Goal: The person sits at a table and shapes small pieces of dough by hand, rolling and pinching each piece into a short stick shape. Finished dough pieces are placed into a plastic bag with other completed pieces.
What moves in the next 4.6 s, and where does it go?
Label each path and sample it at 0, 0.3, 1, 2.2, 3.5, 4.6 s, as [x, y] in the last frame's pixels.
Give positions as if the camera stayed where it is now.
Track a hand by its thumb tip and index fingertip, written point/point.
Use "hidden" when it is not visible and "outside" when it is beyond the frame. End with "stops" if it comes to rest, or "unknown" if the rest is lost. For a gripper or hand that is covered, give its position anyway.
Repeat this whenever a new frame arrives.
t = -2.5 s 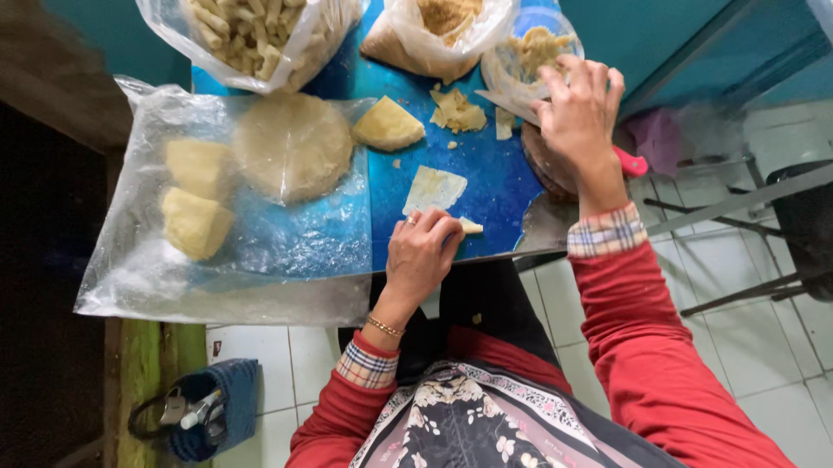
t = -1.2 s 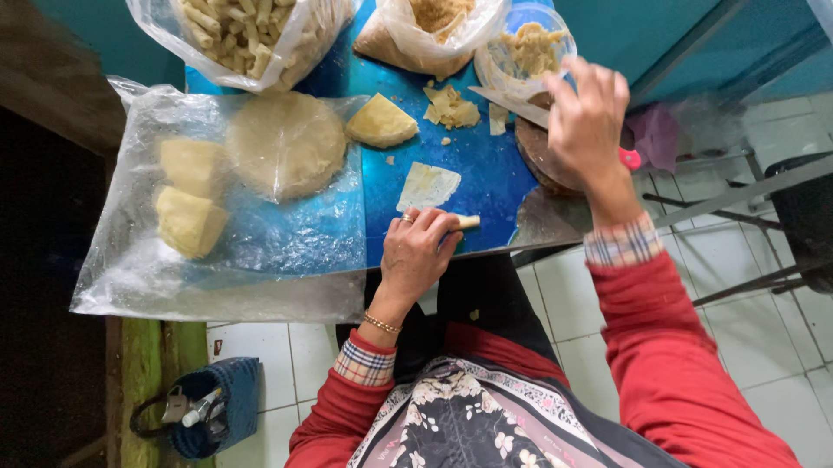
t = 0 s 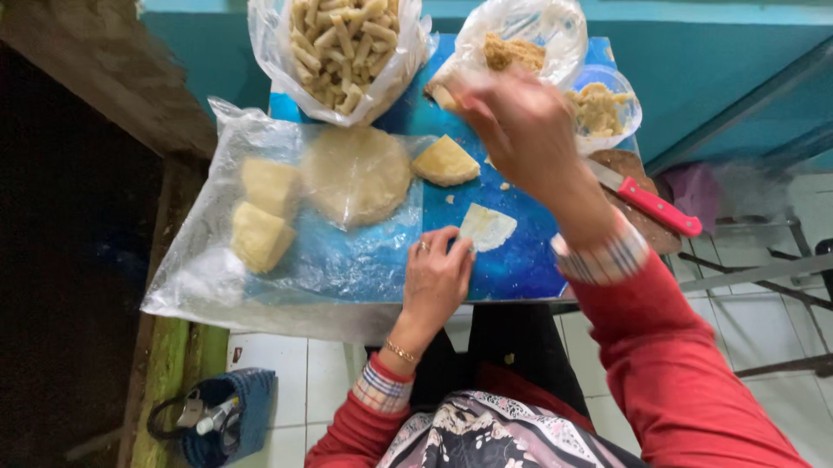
small beige spoon: hidden hidden [516, 74] [511, 212] hidden [499, 66]
left hand: [472, 256]/[471, 243] [476, 261]/[473, 250] [474, 258]/[468, 254] [467, 244]/[472, 227] [463, 251]/[456, 242] [472, 242]/[472, 217]
right hand: [467, 109]/[472, 101] outside [533, 56]/[539, 61] [532, 203]/[532, 203] unknown

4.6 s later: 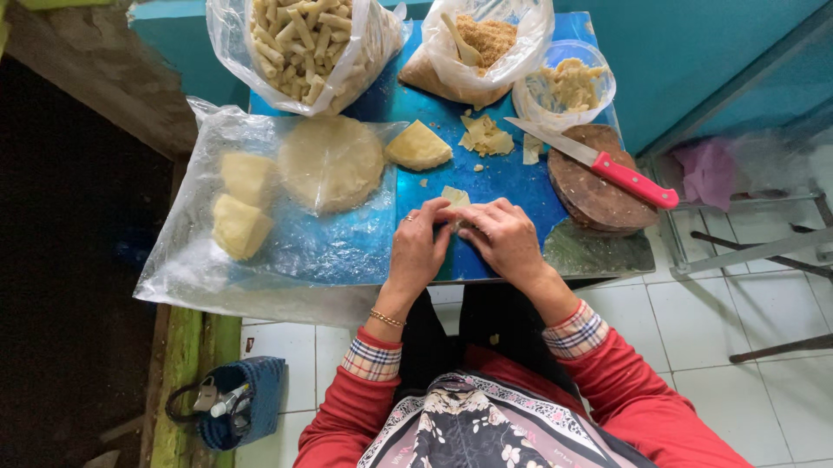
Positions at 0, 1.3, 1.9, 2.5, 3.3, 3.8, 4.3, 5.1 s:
thin pale dough wrapper: [454, 204] [457, 226] [459, 226] [461, 227] [458, 225] [457, 223] [458, 223] [464, 229]
left hand: [449, 225]/[446, 200] [454, 240]/[453, 237] [463, 245]/[457, 237] [459, 240]/[455, 241] [457, 241]/[455, 238] [457, 238]/[453, 237] [451, 227]/[449, 225] [459, 238]/[459, 233]
right hand: [463, 232]/[459, 208] [469, 248]/[455, 235] [464, 234]/[465, 228] [471, 248]/[473, 235] [463, 231]/[467, 223] [462, 228]/[463, 224] [461, 233]/[465, 228] [473, 232]/[467, 220]

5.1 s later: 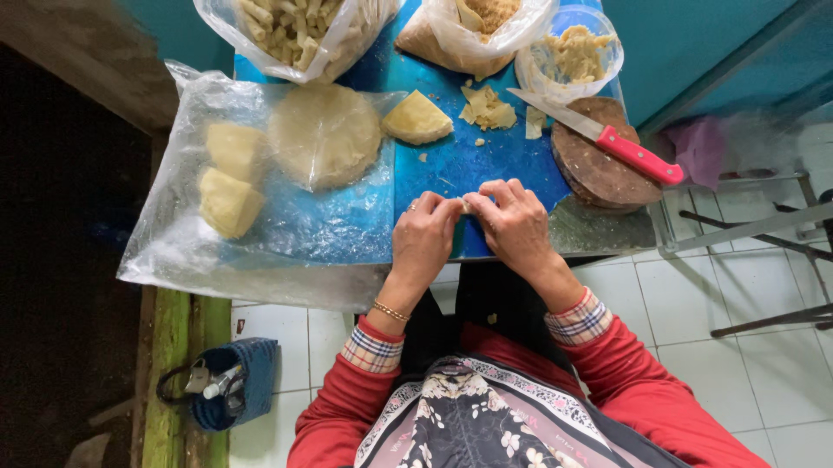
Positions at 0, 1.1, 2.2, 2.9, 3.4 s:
right hand: [474, 208]/[468, 195] [584, 46]/[576, 38] [498, 204]/[462, 203] [487, 219]/[485, 207] [467, 204]/[469, 199]

